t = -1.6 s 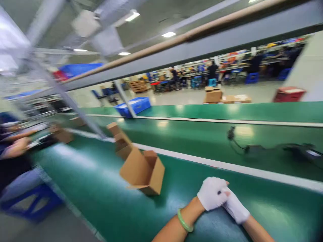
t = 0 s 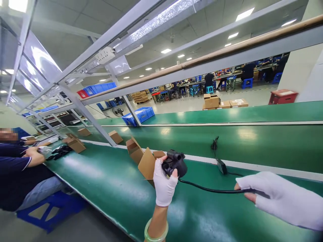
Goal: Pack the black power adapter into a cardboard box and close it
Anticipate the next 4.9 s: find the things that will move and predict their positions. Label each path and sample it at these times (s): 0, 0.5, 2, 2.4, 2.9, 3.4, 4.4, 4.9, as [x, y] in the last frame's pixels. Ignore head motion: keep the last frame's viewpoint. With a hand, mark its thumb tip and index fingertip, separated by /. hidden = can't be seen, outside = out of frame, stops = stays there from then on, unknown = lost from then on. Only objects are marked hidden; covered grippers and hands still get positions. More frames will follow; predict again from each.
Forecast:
black power adapter with cable and attached unit: [178, 166] [200, 207] [186, 175] [217, 185] [221, 186] [214, 205] [131, 163] [142, 160]
small brown cardboard box: [150, 166] [150, 166] [189, 179] [191, 174] stops

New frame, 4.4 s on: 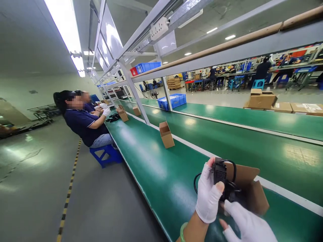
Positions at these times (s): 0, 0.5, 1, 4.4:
black power adapter with cable and attached unit: [222, 178] [231, 176] [231, 176] [239, 182]
small brown cardboard box: [248, 190] [248, 190] [248, 190] [235, 174]
left hand: [222, 186]/[213, 160] [235, 189]/[224, 157] [235, 192]/[224, 156] [235, 187]/[239, 176]
right hand: [230, 217]/[225, 207] [219, 204]/[213, 187] [241, 193]/[230, 180] unknown

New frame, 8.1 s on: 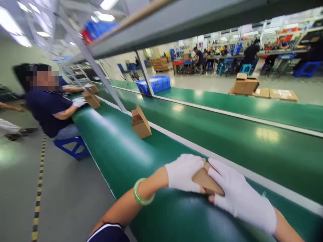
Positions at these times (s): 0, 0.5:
left hand: [204, 191]/[203, 168] [198, 189]/[201, 161]

